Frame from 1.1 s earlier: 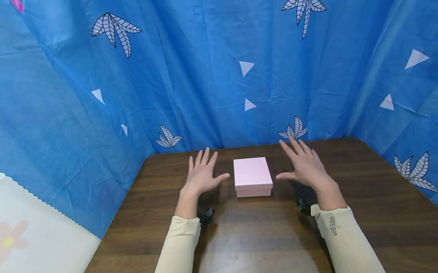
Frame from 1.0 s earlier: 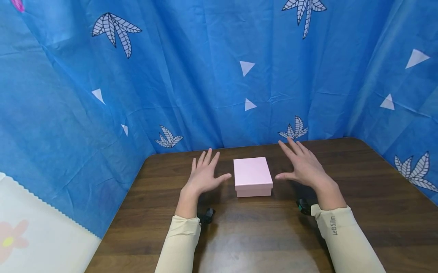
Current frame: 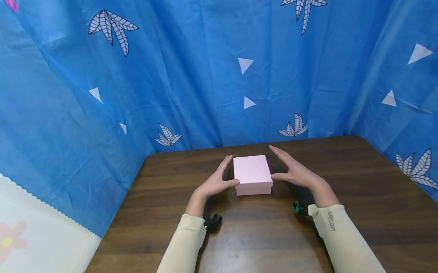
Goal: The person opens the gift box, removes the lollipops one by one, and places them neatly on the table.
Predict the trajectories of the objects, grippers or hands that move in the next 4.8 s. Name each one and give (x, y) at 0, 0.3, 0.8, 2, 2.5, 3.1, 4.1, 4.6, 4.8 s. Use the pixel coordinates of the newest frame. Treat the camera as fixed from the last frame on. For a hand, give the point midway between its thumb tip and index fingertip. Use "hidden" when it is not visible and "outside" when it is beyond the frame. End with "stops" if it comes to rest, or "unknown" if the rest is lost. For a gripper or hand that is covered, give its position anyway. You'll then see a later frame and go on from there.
pink gift box lid: (252, 171) (252, 171) (252, 171) (252, 168) (253, 165) (252, 160) (256, 148) (255, 153) (255, 154)
left hand: (236, 168) (235, 169) (237, 173) (238, 170) (237, 168) (236, 162) (237, 158) (234, 156) (231, 152)
right hand: (271, 162) (269, 165) (267, 171) (267, 168) (267, 166) (265, 162) (275, 148) stops

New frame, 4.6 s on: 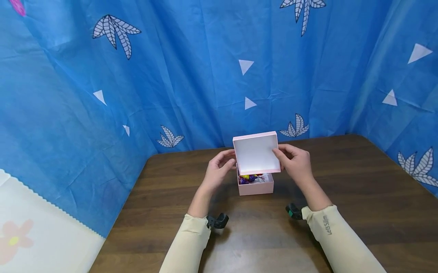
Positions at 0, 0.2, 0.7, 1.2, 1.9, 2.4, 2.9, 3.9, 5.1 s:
pink gift box lid: (257, 153) (256, 154) (250, 156) (240, 153) (230, 155) (220, 157) (201, 162) (199, 176) (202, 179)
left hand: (235, 156) (233, 153) (229, 151) (219, 147) (211, 146) (201, 146) (185, 151) (185, 169) (186, 176)
right hand: (275, 149) (273, 150) (267, 153) (258, 156) (248, 163) (237, 164) (219, 169) (214, 182) (215, 189)

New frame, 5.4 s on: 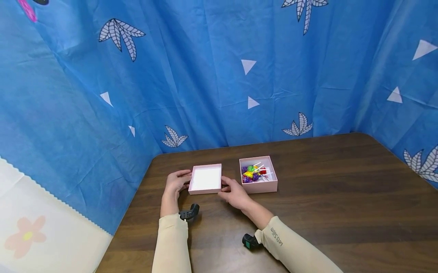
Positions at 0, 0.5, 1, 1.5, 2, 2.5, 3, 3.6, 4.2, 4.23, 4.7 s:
left hand: (189, 175) (183, 168) (185, 154) (206, 146) (231, 156) (238, 162) (240, 167) stops
right hand: (218, 188) (216, 185) (226, 160) (250, 147) (255, 150) (253, 158) (250, 166) (247, 175) stops

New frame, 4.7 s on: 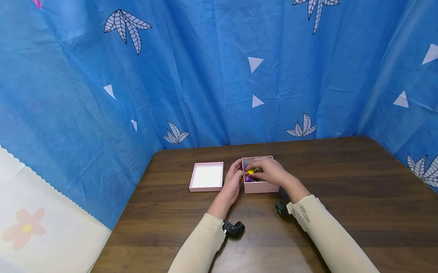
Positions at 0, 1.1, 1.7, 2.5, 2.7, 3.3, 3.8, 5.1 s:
yellow lollipop: (250, 173) (256, 161) (270, 150) (283, 157) (285, 161) (286, 164) stops
right hand: (249, 174) (256, 161) (269, 150) (284, 155) (285, 158) (287, 162) (288, 162) (283, 143)

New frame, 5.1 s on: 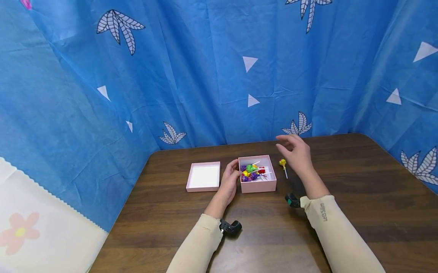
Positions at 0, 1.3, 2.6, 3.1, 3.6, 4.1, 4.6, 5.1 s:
purple lollipop: (245, 179) (245, 179) (245, 178) (245, 177) (245, 172) (251, 159) (266, 149) (280, 147)
right hand: (278, 142) (246, 170) (243, 179) (244, 178) (244, 172) (250, 158) (267, 147) (282, 144)

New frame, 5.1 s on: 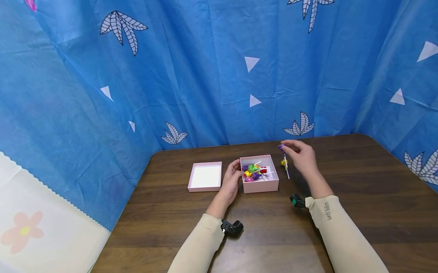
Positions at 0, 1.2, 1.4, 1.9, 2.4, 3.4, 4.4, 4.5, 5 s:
purple lollipop: (281, 147) (291, 161) stops
right hand: (284, 144) (295, 156) (295, 157) (294, 159) (294, 157) (287, 144) (259, 154) (258, 155) (254, 160)

